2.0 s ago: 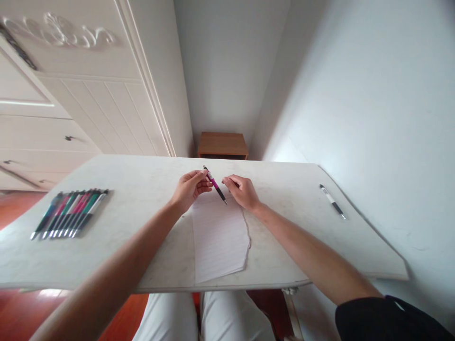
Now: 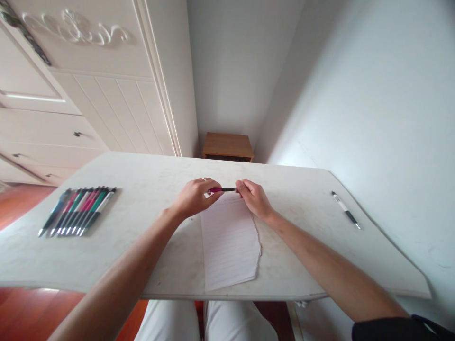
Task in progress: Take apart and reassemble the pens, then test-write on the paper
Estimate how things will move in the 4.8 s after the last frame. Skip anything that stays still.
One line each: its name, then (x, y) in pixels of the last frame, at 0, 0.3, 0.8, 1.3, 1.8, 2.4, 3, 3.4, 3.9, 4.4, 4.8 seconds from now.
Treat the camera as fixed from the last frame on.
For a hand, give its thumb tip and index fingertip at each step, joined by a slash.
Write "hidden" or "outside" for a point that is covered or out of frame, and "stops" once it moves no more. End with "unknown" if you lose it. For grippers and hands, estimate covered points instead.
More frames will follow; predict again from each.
pink pen with black grip: (219, 190) (220, 192) (223, 187) (223, 187) (225, 185) (228, 181) (229, 180) (227, 181) (229, 181) stops
left hand: (222, 193)/(223, 192) (226, 195)/(226, 192) (221, 189)/(221, 191) (221, 187)/(220, 193) (222, 190)/(220, 189) (214, 183)/(215, 182) (212, 183)/(214, 185) (210, 177)/(209, 190) (213, 177)/(212, 189) (213, 178)/(210, 189) (218, 184)/(213, 176)
right hand: (237, 181)/(239, 195) (236, 182)/(240, 196) (241, 177)/(245, 192) (242, 177)/(245, 192) (246, 174)/(248, 189) (253, 170)/(250, 188) stops

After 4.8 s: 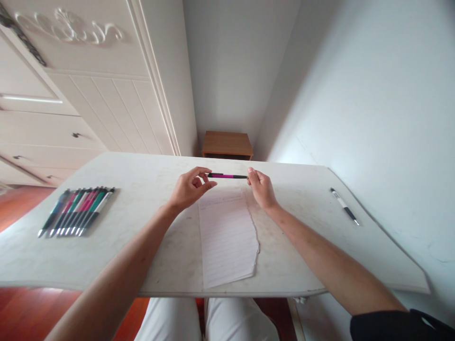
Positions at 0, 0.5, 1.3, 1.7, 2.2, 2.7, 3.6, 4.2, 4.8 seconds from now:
pink pen with black grip: (227, 176) (227, 178) (226, 179) (222, 176) (217, 176) (216, 181) (218, 181) (220, 180) (222, 179)
left hand: (216, 182)/(211, 175) (210, 176)/(209, 186) (209, 173)/(205, 190) (205, 171)/(203, 186) (200, 170)/(200, 183) (202, 171)/(200, 185) (203, 170)/(202, 185) (205, 170)/(204, 185) (210, 179)/(210, 178)
right hand: (250, 168)/(251, 185) (249, 168)/(251, 185) (249, 169)/(251, 185) (250, 168)/(251, 182) (246, 180)/(245, 180) (248, 183)/(241, 181) (235, 182)/(233, 181) (234, 180)/(232, 193) (236, 179)/(237, 192)

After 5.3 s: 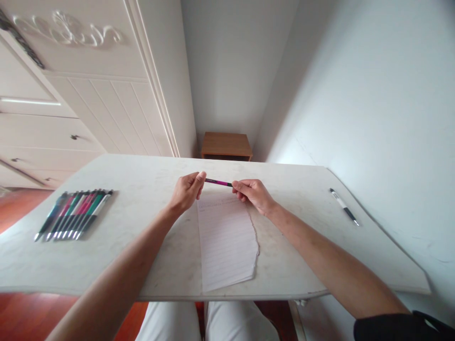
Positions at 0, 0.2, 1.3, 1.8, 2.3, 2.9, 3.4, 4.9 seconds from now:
left hand: (205, 172)/(201, 191) (202, 171)/(204, 185) (212, 179)/(208, 183) (214, 183)/(209, 175) (206, 174)/(206, 190) (209, 178)/(206, 190) (212, 182)/(209, 183) (200, 170)/(199, 188)
right hand: (231, 183)/(234, 195) (232, 182)/(234, 195) (232, 180)/(235, 193) (233, 180)/(236, 193) (233, 181)/(235, 193) (233, 180)/(236, 193) (234, 179)/(236, 193) (237, 182)/(238, 179)

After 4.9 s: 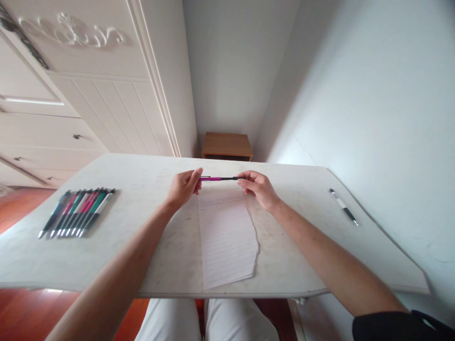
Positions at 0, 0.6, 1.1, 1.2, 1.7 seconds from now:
left hand: (201, 169)/(200, 187) (200, 169)/(199, 186) (209, 174)/(206, 190) (210, 174)/(207, 190) (215, 180)/(212, 183)
right hand: (237, 182)/(238, 179) (241, 180)/(241, 177) (233, 188)/(232, 184) stops

